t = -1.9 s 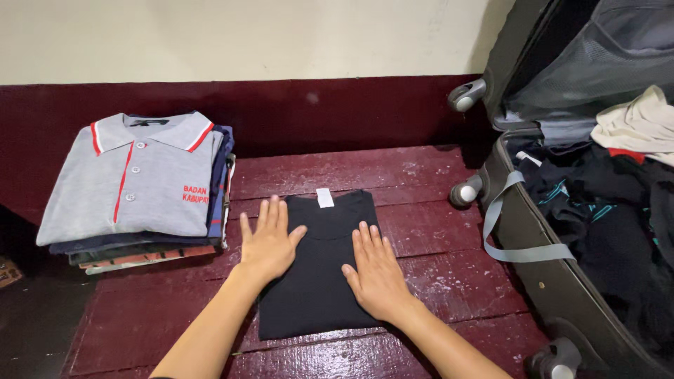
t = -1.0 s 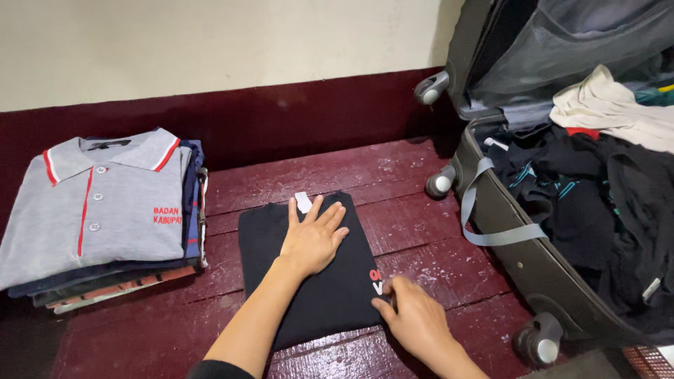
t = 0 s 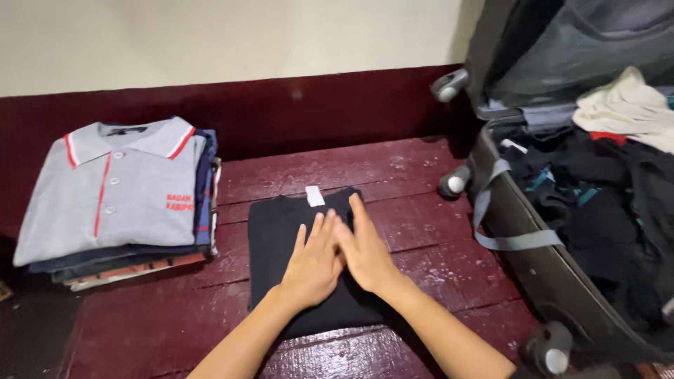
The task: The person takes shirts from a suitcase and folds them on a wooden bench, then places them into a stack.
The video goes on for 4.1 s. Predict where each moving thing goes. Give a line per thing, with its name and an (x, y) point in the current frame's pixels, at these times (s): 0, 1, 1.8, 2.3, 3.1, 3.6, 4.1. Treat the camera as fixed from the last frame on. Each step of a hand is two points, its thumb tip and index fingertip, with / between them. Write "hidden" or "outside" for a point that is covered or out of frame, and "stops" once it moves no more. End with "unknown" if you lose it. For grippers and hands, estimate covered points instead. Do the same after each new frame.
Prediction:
left hand: (343, 257)/(340, 221) (336, 270)/(327, 242) (301, 257)/(275, 228) (301, 257)/(275, 228) (318, 257)/(303, 223) (336, 255)/(326, 219) (340, 259)/(327, 223)
right hand: (345, 230)/(360, 202) (338, 250)/(346, 213) (299, 282)/(301, 234) (309, 283)/(320, 235) (330, 264)/(340, 227) stops

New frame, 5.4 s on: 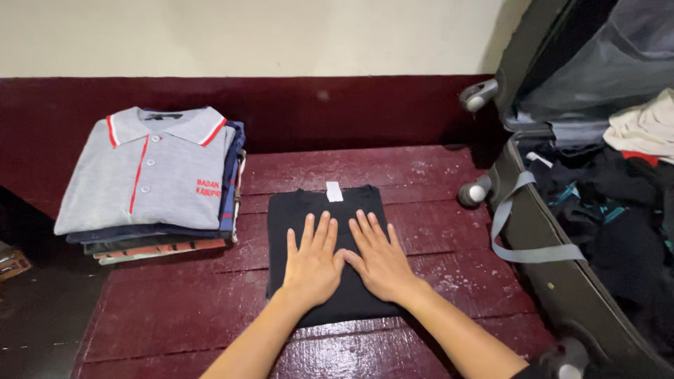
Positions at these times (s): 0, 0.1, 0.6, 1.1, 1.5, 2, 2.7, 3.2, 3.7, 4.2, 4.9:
left hand: (341, 257)/(330, 223) (337, 254)/(327, 221) (370, 289)/(366, 253) (377, 298)/(364, 252) (327, 260)/(314, 231) (328, 254)/(311, 220) (346, 262)/(334, 228) (342, 261)/(332, 228) (356, 275)/(346, 234) (354, 263)/(333, 227) (322, 243)/(308, 210)
right hand: (347, 257)/(354, 221) (349, 257)/(358, 222) (357, 262)/(363, 224) (358, 259)/(361, 224) (356, 259)/(365, 224) (357, 258)/(365, 224) (356, 280)/(365, 240) (345, 250)/(356, 216) (347, 254)/(354, 217) (346, 250)/(352, 215) (355, 247)/(363, 214)

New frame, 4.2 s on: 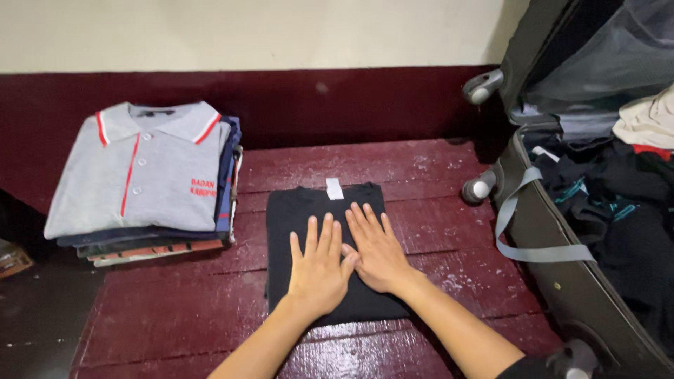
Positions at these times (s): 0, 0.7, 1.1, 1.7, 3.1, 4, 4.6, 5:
black T-shirt with white tag and red-white lettering: (333, 254) (333, 254) (333, 254) (333, 254) (331, 249) (103, 158) (118, 163) (129, 168)
left hand: (354, 255)/(333, 219) (322, 235)/(307, 202) (344, 274)/(332, 234) (335, 241)/(324, 208) (287, 229)/(272, 219) (29, 140)/(5, 126) (51, 157)/(27, 132) (101, 123)/(77, 94)
right hand: (347, 242)/(353, 206) (355, 239)/(363, 205) (358, 257)/(369, 221) (359, 255)/(371, 220) (376, 226)/(387, 215) (170, 131)/(190, 115) (183, 158)/(212, 128) (126, 169)/(140, 125)

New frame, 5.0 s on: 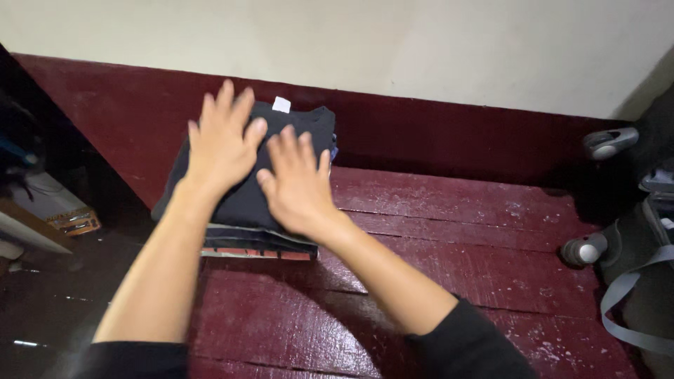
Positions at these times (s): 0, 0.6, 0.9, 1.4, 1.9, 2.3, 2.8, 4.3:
black shirt with teal and orange print: outside outside outside outside outside outside outside (510, 340)
left hand: (252, 127)/(235, 98) (277, 145)/(259, 118) (297, 149)/(278, 120) (385, 169)/(369, 131) (529, 205)/(515, 163) outside outside (427, 315)/(459, 295)
right hand: (267, 173)/(284, 134) (294, 197)/(299, 163) (350, 188)/(324, 181) (445, 192)/(419, 178) (667, 275)/outside outside outside outside/(473, 376)

